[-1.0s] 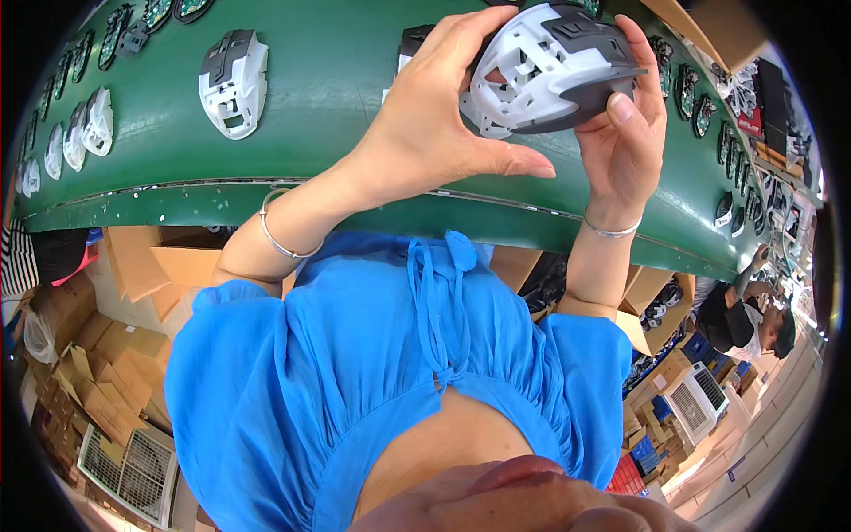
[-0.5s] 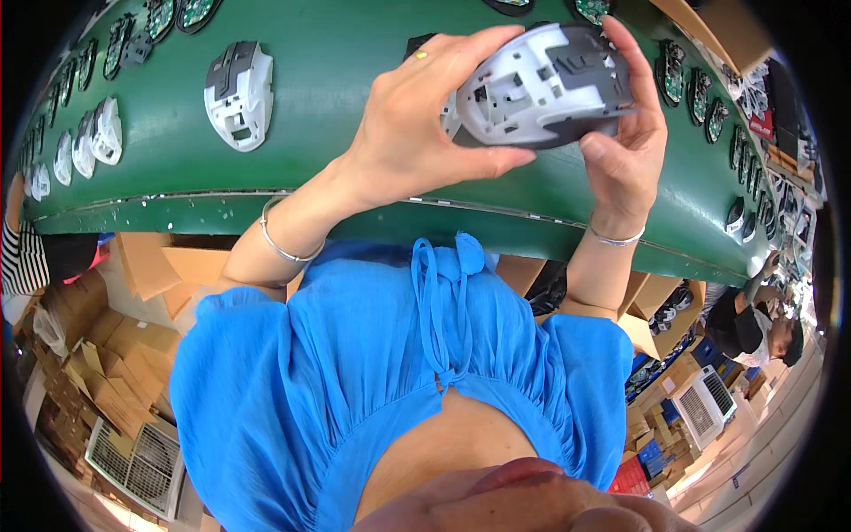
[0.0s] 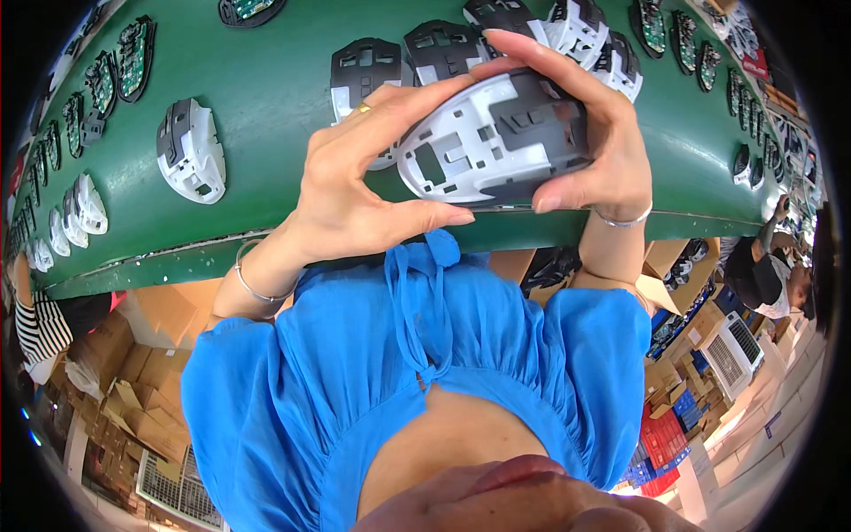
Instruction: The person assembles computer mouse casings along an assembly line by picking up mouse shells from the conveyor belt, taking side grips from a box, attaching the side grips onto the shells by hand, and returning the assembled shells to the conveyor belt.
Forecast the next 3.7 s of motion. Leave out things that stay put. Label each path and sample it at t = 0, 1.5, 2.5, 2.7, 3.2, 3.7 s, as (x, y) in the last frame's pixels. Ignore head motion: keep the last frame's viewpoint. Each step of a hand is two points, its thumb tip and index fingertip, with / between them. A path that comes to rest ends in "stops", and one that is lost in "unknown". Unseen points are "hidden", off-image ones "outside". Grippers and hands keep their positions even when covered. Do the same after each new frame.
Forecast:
white and dark gray mouse shell: (495, 138) (727, 92) (582, 33) (597, 61) (663, 115) (552, 111)
left hand: (456, 215)/(446, 80) (445, 167)/(445, 59) (378, 183)/(425, 150) (337, 155)/(282, 62) (397, 151)/(391, 65) (502, 137)/(461, 62)
right hand: (545, 219)/(501, 44) (728, 118)/(743, 114) (584, 33)/(619, 22) (598, 57)/(625, 42) (684, 133)/(671, 94) (552, 134)/(560, 90)

